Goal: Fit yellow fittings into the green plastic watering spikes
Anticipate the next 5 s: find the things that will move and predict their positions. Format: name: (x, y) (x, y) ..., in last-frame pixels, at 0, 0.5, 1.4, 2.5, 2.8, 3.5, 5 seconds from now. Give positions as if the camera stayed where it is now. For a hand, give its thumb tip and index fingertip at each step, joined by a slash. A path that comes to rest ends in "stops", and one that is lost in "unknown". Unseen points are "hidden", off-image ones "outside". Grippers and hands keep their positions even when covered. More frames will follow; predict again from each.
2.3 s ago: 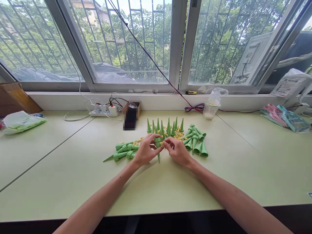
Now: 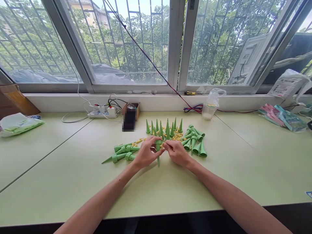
right hand: (164, 144)/(169, 152) (163, 143)/(166, 149) (164, 144)/(167, 150) (163, 144)/(164, 147) (164, 145)/(164, 148) (164, 144)/(167, 150) (163, 146)/(164, 150)

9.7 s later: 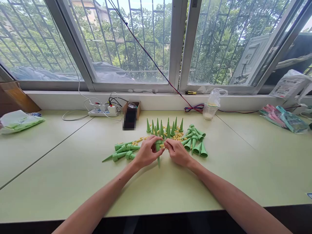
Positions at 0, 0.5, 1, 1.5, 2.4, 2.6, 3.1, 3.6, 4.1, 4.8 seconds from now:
green plastic watering spike: (158, 150) (159, 150) (159, 149) (161, 148) (170, 147) (171, 147) (171, 146) (168, 141) (167, 141) (168, 136)
left hand: (163, 149)/(163, 141) (164, 149)/(164, 143) (165, 145)/(162, 141) (161, 140)/(160, 142) (165, 144)/(164, 150) (166, 146)/(164, 151) (165, 148)/(165, 145) (172, 160)/(167, 164) (170, 156)/(163, 163) (154, 144)/(153, 143)
right hand: (165, 143)/(170, 149) (164, 142)/(170, 149) (165, 142)/(165, 143) (159, 151)/(162, 140) (171, 139)/(171, 141) (171, 139)/(170, 141) (171, 139)/(172, 141) (170, 135)/(172, 140) (168, 137)/(168, 138) (166, 143)/(173, 148)

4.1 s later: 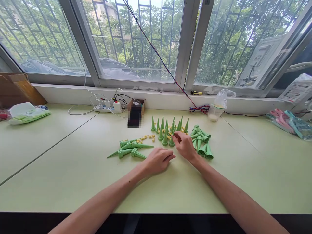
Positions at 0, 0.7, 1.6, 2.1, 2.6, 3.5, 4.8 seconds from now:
green plastic watering spike: (139, 145) hidden hidden (151, 141) (155, 142) (162, 144) (164, 148)
left hand: (174, 156)/(167, 162) (158, 142)/(158, 141) (145, 148)/(151, 147) (152, 140)/(155, 142) (159, 133)/(159, 134) (160, 131)/(157, 137) (153, 140)/(154, 138)
right hand: (173, 136)/(172, 137) (171, 142)/(178, 148) (165, 147)/(174, 154) (165, 147)/(174, 154) (166, 147)/(169, 152) (163, 151)/(161, 145) (165, 155)/(171, 155)

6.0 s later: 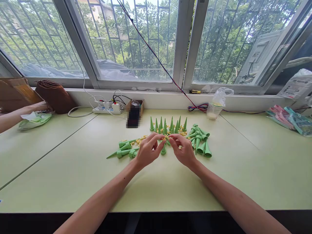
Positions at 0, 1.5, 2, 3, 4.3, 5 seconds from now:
small yellow fitting: (166, 137) (176, 134) (176, 133) (168, 144) (168, 152) (168, 152)
left hand: (164, 142)/(166, 140) (157, 136)/(156, 144) (167, 143)/(161, 146) (164, 146)/(160, 148) (165, 149)/(162, 150) (167, 147)/(164, 149)
right hand: (170, 140)/(168, 139) (176, 135)/(176, 135) (176, 134)/(175, 134) (168, 144)/(170, 147) (189, 131)/(188, 133) (180, 140)/(183, 141)

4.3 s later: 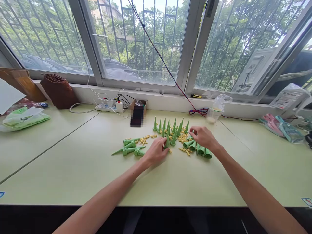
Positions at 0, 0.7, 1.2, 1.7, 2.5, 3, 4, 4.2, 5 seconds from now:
left hand: (168, 148)/(165, 149) (170, 147)/(167, 149) (170, 144)/(166, 149) (169, 146)/(165, 150) (166, 138)/(164, 142) (171, 140)/(169, 142) (169, 137)/(167, 138) (169, 138)/(167, 139) (172, 141)/(169, 142)
right hand: (190, 132)/(190, 135) (182, 141)/(184, 142) (182, 141)/(183, 141) (183, 141)/(184, 143) (180, 141)/(179, 141) (177, 142)/(178, 142) (178, 141)/(174, 140) (178, 142)/(174, 141) (177, 143)/(173, 144)

